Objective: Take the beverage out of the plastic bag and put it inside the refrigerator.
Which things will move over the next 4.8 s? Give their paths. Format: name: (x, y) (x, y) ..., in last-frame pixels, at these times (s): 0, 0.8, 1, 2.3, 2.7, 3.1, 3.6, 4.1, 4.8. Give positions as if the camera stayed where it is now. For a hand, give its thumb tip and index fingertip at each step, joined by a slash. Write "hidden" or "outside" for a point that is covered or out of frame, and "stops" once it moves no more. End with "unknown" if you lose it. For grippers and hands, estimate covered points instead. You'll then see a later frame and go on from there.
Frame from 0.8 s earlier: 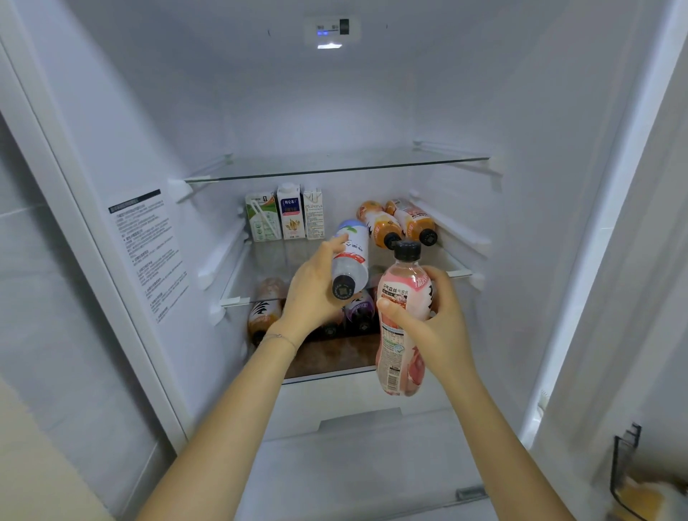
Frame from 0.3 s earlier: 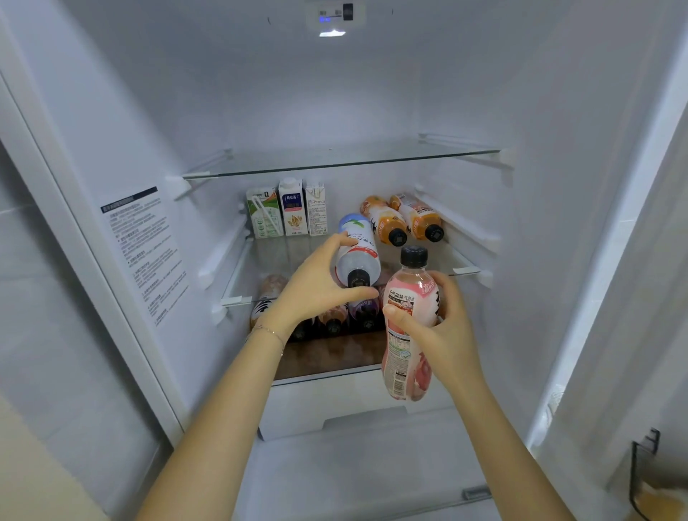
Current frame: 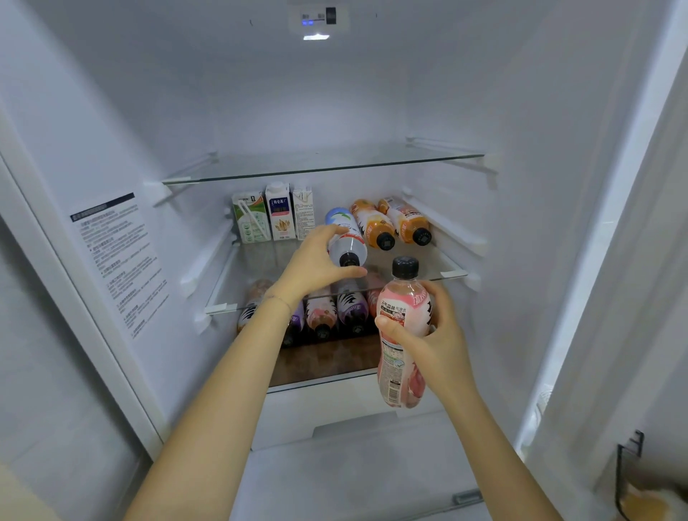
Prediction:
blue and white drink bottle: (345, 237) (336, 223) (339, 229) stops
pink drink bottle with black cap: (403, 333) (416, 342) (427, 334) (426, 316) (429, 311) (417, 315) (414, 311) (412, 303) (413, 301)
left hand: (368, 269)/(347, 228) (383, 269)/(375, 229) (392, 332)/(396, 319) (390, 331)/(393, 298) (394, 327)/(391, 293) (393, 326)/(389, 291) (392, 324)/(386, 291) (394, 323)/(387, 290) (386, 347)/(374, 308)
right hand: (377, 320)/(410, 283) (389, 329)/(424, 296) (397, 325)/(434, 296) (400, 323)/(439, 293) (402, 319)/(441, 293) (410, 345)/(434, 310) (413, 342)/(420, 319) (415, 330)/(419, 309) (401, 351)/(422, 313)

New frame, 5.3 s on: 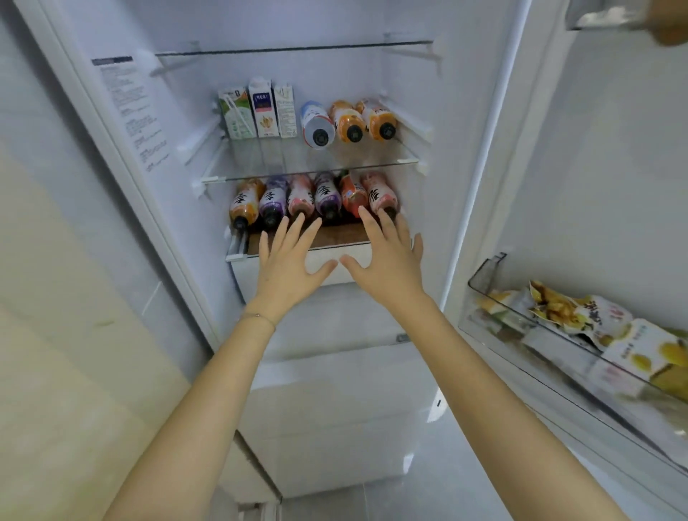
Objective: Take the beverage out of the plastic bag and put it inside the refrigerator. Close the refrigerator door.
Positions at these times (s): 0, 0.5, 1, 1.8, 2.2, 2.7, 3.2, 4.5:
white refrigerator door: (591, 199) (591, 199) (591, 199) (591, 199) (591, 199) (591, 199) (415, 215) (313, 121)
left hand: (335, 258)/(316, 218) (398, 357)/(351, 293) (532, 495)/(466, 369) outside unknown
right hand: (343, 253)/(364, 204) (412, 360)/(430, 276) outside unknown

